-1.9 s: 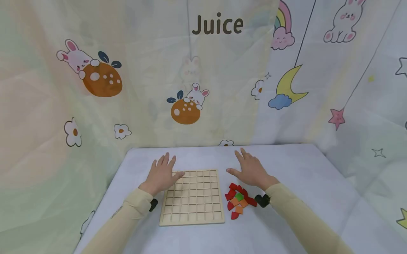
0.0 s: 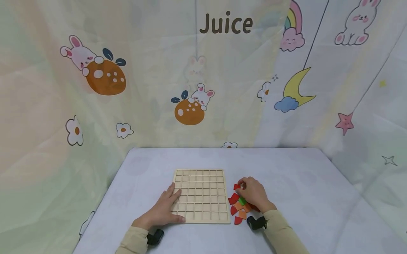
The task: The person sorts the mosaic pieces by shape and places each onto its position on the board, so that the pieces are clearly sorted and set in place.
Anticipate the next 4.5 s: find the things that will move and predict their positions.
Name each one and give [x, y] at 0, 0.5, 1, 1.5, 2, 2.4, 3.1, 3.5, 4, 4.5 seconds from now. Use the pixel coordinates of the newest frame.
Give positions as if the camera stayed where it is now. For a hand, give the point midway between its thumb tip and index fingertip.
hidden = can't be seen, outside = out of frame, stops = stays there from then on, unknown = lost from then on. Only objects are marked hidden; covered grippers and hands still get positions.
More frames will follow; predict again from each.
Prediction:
red square tile: [237, 187] [237, 185] [235, 183] [227, 183] [223, 185] stops
right hand: [239, 189] [239, 188] [236, 186] [228, 185] [224, 187] [222, 187] [222, 187] [222, 186] [223, 185] [234, 188]

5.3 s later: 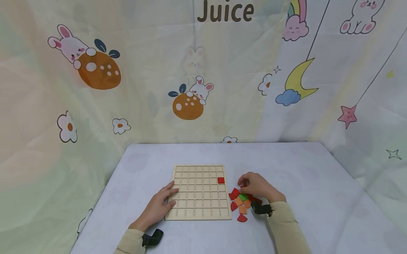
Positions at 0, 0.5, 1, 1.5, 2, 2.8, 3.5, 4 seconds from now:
red square tile: [235, 192] [235, 189] [234, 185] [233, 182] [229, 181] [221, 180] [217, 180] [215, 180]
right hand: [241, 190] [238, 192] [236, 188] [234, 185] [230, 184] [223, 181] [217, 182] [215, 181]

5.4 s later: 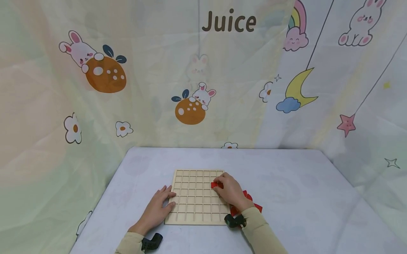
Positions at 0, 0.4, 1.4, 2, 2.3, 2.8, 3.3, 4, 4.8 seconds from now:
green square tile: [243, 202] [243, 202] [243, 202] [243, 201] [242, 201] [241, 198] [241, 191] [239, 190] [231, 185]
right hand: [215, 186] [215, 186] [240, 185] [244, 201] [245, 203] [243, 200] [241, 194] [240, 193] [231, 185]

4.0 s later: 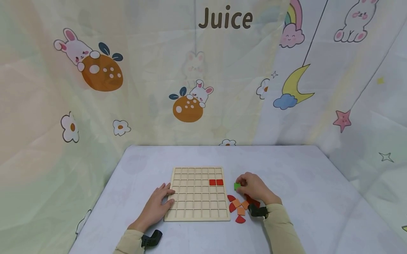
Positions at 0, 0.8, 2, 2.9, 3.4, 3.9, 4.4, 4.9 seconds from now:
green square tile: [237, 186] [229, 181] [212, 181] [205, 182] stops
right hand: [238, 189] [229, 182] [212, 183] [205, 183] [205, 183] [205, 184] [205, 183] [211, 186]

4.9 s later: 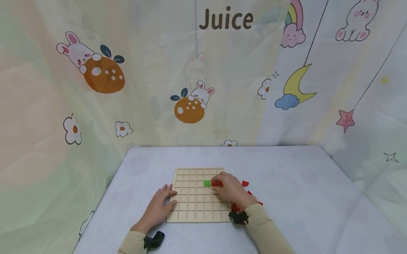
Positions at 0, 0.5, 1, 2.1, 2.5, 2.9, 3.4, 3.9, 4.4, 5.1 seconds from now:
orange square tile: hidden [239, 204] [239, 204] [238, 196] [239, 193] [240, 192] [235, 187] [230, 185] [221, 183] [209, 180]
red quarter-circle tile: hidden [233, 199] [233, 199] [233, 192] [232, 190] [231, 190] [231, 190] [231, 190] hidden hidden
right hand: [213, 187] [226, 186] [238, 198] [242, 199] [242, 195] [242, 195] [236, 190] [231, 187] [222, 185] [210, 182]

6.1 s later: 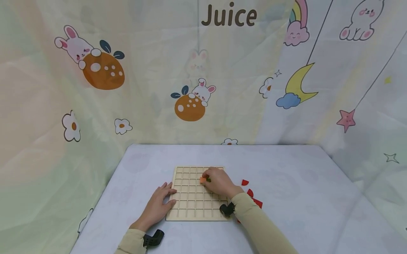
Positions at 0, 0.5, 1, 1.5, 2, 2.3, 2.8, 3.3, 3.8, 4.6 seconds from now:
right hand: [203, 181] [200, 183] [200, 183] [200, 183] [202, 181] [205, 183] [218, 185] [233, 187] [242, 188] [259, 199]

